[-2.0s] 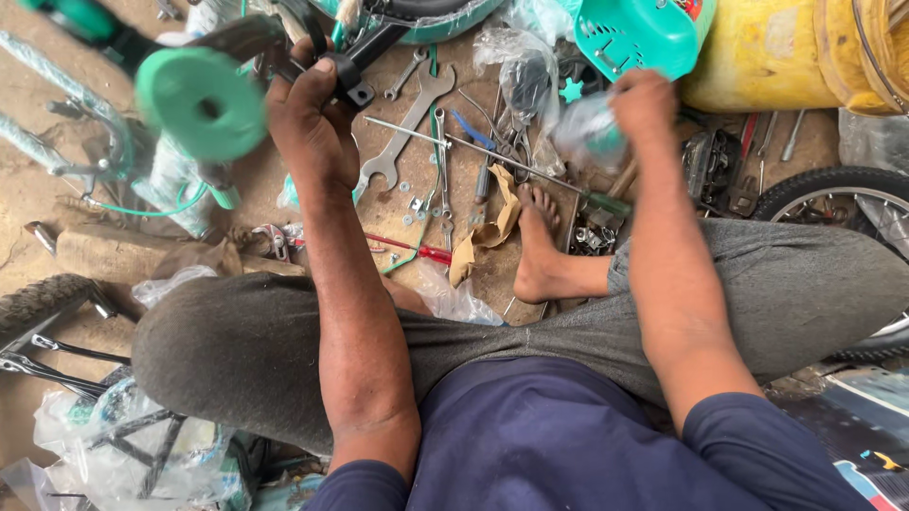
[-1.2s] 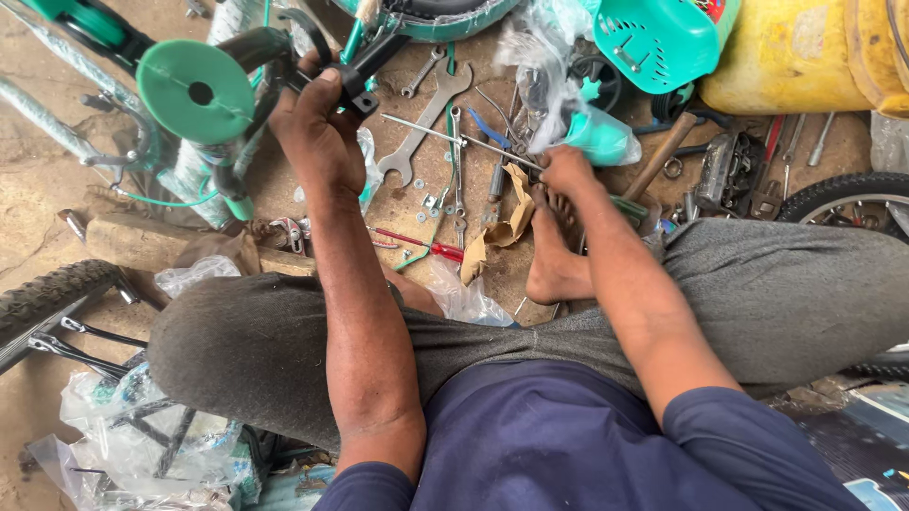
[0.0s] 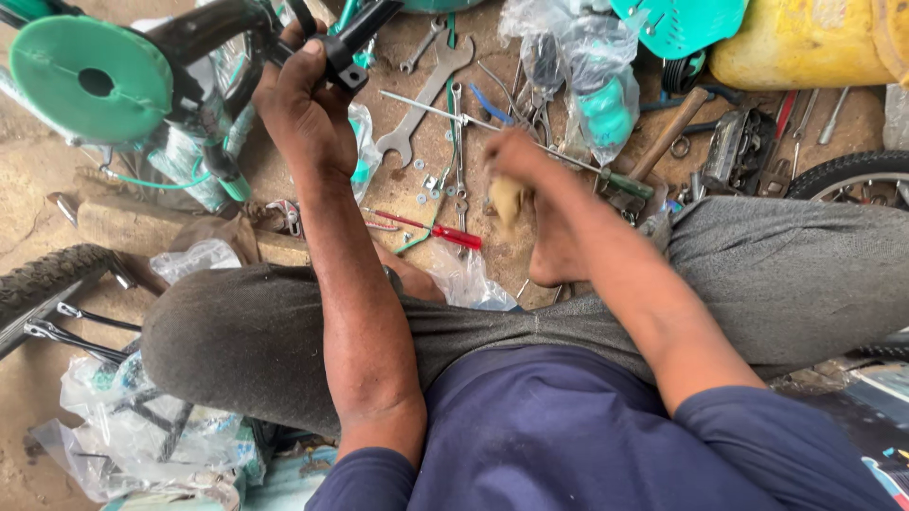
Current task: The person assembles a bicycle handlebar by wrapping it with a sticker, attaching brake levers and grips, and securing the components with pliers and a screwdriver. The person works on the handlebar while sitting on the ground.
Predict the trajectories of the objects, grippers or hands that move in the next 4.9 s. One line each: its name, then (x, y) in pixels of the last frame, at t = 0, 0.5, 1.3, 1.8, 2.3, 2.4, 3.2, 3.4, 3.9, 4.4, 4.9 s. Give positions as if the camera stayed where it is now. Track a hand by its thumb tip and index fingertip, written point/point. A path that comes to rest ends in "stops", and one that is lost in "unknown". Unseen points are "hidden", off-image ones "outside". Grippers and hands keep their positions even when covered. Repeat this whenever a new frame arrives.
black handlebar with teal grips: (234, 43) (197, 68) (251, 86) (386, 76) (405, 111) (347, 104) (218, 131) (203, 130) (194, 127) (231, 155) (217, 126)
wrapped teal bicycle frame: (192, 153) (192, 153) (192, 153) (192, 153) (192, 153) (192, 153) (196, 8) (169, 0) outside stops
left hand: (309, 52)/(309, 18) (293, 56)/(290, 22) (330, 78)/(320, 62) (422, 120)/(416, 130) (424, 144)/(415, 141) (379, 129)/(367, 125) (260, 141)/(246, 153) (247, 137)/(235, 147) (232, 134)/(219, 136) (264, 123)/(257, 117) (291, 84)/(290, 72)
right hand: (492, 169)/(486, 161) (545, 45)/(545, 29) (421, 140)/(420, 123) (438, 145)/(430, 134) (449, 192)/(449, 188) (429, 148)/(424, 144) (364, 72)/(367, 70) (337, 33)/(342, 55) (297, 5)/(306, 21) (288, 127)/(287, 111) (419, 57)/(406, 23)

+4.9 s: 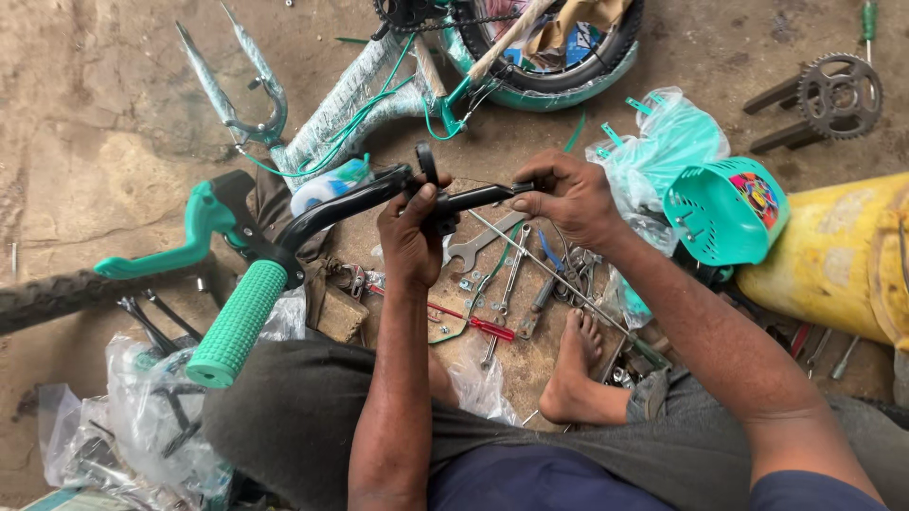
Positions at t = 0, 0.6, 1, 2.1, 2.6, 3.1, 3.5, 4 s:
black handlebar with teal grips: (362, 199) (470, 374) (448, 376) (411, 218) (416, 234) (418, 231) (417, 238) (414, 242)
blue-handled pliers: (554, 257) (554, 257) (554, 257) (559, 258) (669, 227) (763, 241) (603, 250) (672, 232)
small black plastic collar: (537, 185) (598, 283) (584, 253) (548, 175) (547, 167) (553, 162) hidden hidden
left hand: (426, 189)/(428, 180) (533, 374)/(550, 338) (532, 382)/(525, 372) (481, 185)/(489, 192) (486, 189)/(488, 201) (492, 197)/(498, 210) (491, 202)/(496, 214) (492, 213)/(502, 225)
right hand: (523, 202)/(522, 178) (605, 359)/(606, 344) (555, 395)/(546, 382) (557, 274)/(576, 265) (678, 229)/(705, 197) (660, 252)/(667, 234) (593, 265)/(611, 249) (613, 238)/(647, 195)

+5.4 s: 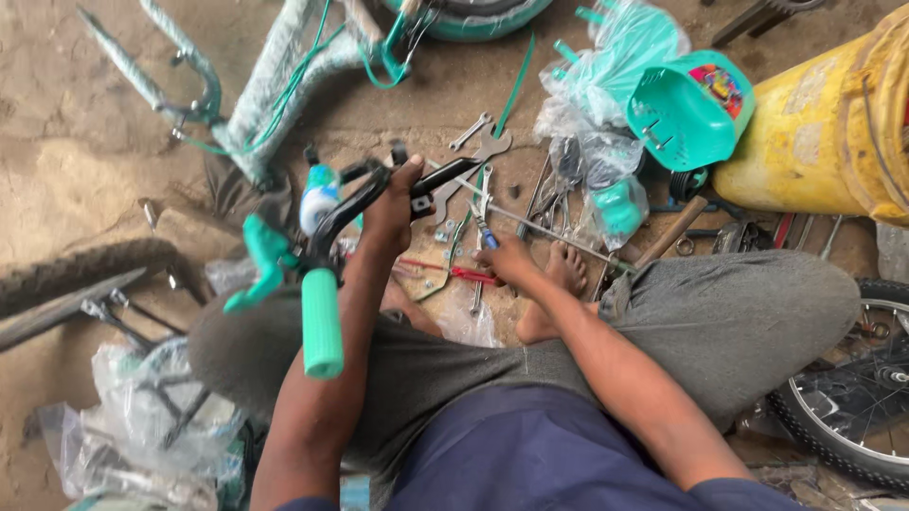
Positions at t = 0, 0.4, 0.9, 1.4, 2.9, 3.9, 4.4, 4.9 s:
black handlebar with teal grips: (348, 210) (356, 199) (364, 201) (347, 188) (367, 241) (339, 197) (344, 178) (357, 179)
blue-handled pliers: (484, 230) (498, 185) (498, 185) (498, 185) hidden (496, 201) (500, 223) (563, 129)
small black plastic collar: hidden (667, 34) (616, 48) (550, 65) (498, 226) (458, 105) (480, 137) (494, 162)
left hand: (417, 158)/(420, 174) (418, 160)/(423, 176) (422, 178)/(428, 192) (404, 145)/(412, 161) (440, 207)/(441, 229) (393, 132)/(404, 147) (408, 135)/(428, 154) (417, 149)/(439, 167)
right hand: (476, 255)/(482, 251) (551, 129)/(556, 131) (657, 70)/(659, 54) (550, 99)/(541, 70) (480, 208)/(477, 230) (483, 211)/(510, 197) (488, 205)/(498, 203) (547, 141)/(559, 104)

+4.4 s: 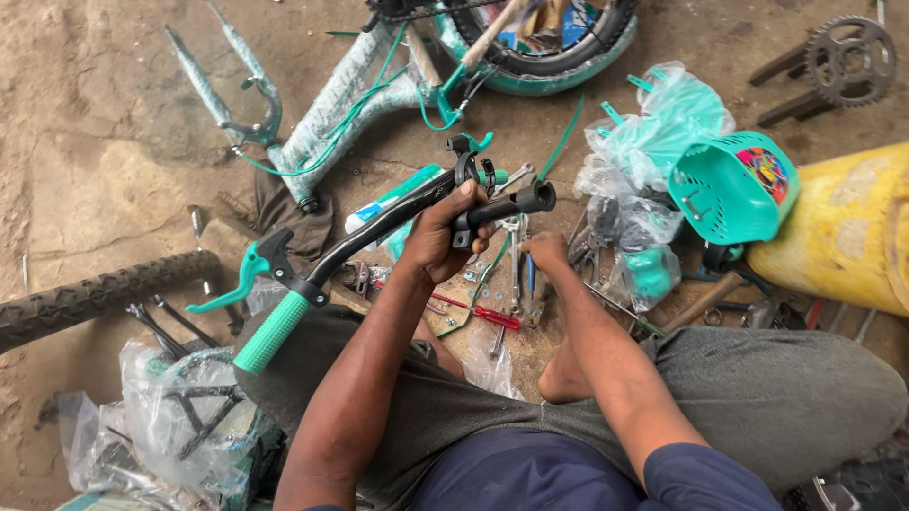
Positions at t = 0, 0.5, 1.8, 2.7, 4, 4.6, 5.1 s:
black handlebar with teal grips: (398, 216) (411, 220) (406, 234) (414, 236) (394, 233) (397, 234) (409, 216)
blue-handled pliers: (528, 263) (611, 189) (583, 234) (558, 246) (524, 254) (525, 249) (529, 235)
small black plastic collar: (537, 197) (549, 224) (537, 224) hidden hidden hidden hidden
left hand: (465, 184)/(480, 202) (473, 199)/(490, 217) (477, 208)/(486, 224) (481, 212)/(499, 230) (448, 192)/(482, 200) (444, 186)/(482, 188) (439, 170)/(478, 160)
right hand: (519, 245)/(529, 244) (595, 201)/(611, 167) (577, 262)/(590, 217) (565, 251)/(567, 217) (537, 286)/(540, 239) (522, 283)/(532, 239) (536, 261)/(537, 213)

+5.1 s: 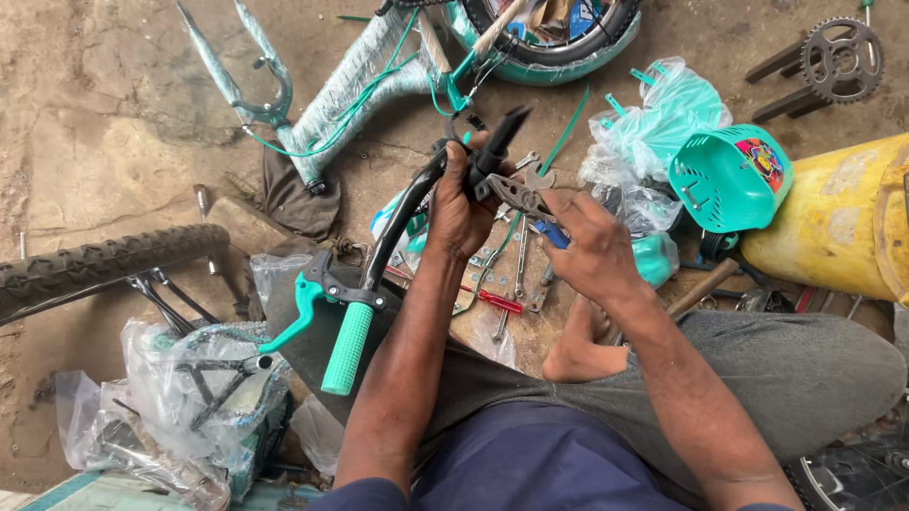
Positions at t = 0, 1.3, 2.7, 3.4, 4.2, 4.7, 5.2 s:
black handlebar with teal grips: (419, 192) (529, 230) (562, 257) (504, 297) (538, 292) (566, 288) (561, 274)
blue-handled pliers: (534, 213) (720, 148) (742, 205) (648, 354) (652, 387) (596, 460) (788, 355)
left hand: (450, 147)/(486, 140) (576, 259)/(597, 257) (607, 339)/(583, 300) (555, 330)/(532, 290) (541, 283)/(529, 250) (618, 349)/(604, 269) (616, 325)/(604, 269)
right hand: (541, 234)/(544, 185) (671, 194)/(667, 160) (690, 228)/(691, 202) (599, 367)/(615, 339) (578, 325)/(619, 334) (570, 406)/(585, 400) (727, 333)/(725, 313)

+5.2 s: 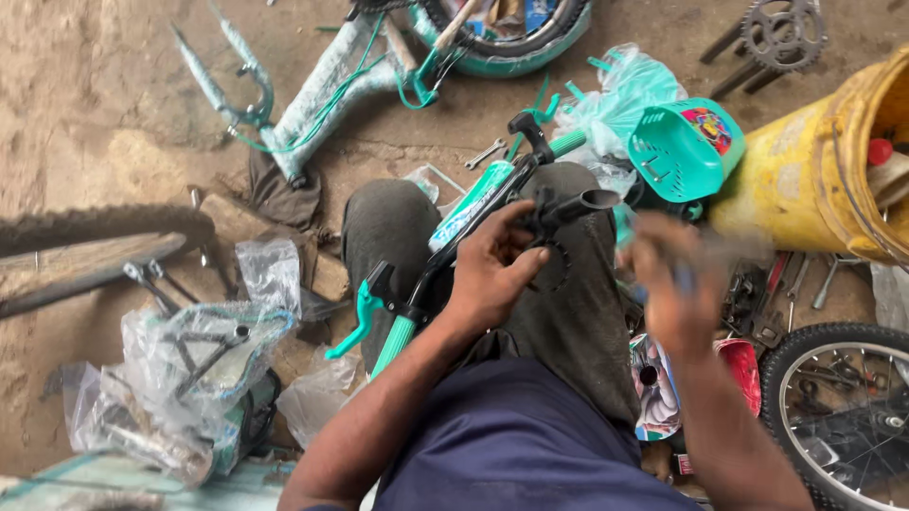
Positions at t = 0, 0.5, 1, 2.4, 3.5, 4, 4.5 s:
black handlebar with teal grips: (490, 210) (474, 170) (466, 209) (473, 233) (461, 223) (471, 223) (473, 228)
blue-handled pliers: (696, 263) (565, 86) (506, 182) (496, 205) (497, 206) (488, 241) (503, 229)
left hand: (543, 253)/(530, 204) (490, 187)/(503, 128) (452, 190)/(459, 204) (485, 215)/(478, 205) (459, 191)/(463, 215) (453, 215)/(454, 214) (449, 217)/(447, 217)
right hand: (641, 250)/(640, 232) (536, 110)/(513, 112) (473, 200)/(473, 197) (478, 223)/(478, 222) (500, 242)/(503, 194) (504, 253)/(489, 220) (501, 250)/(491, 213)

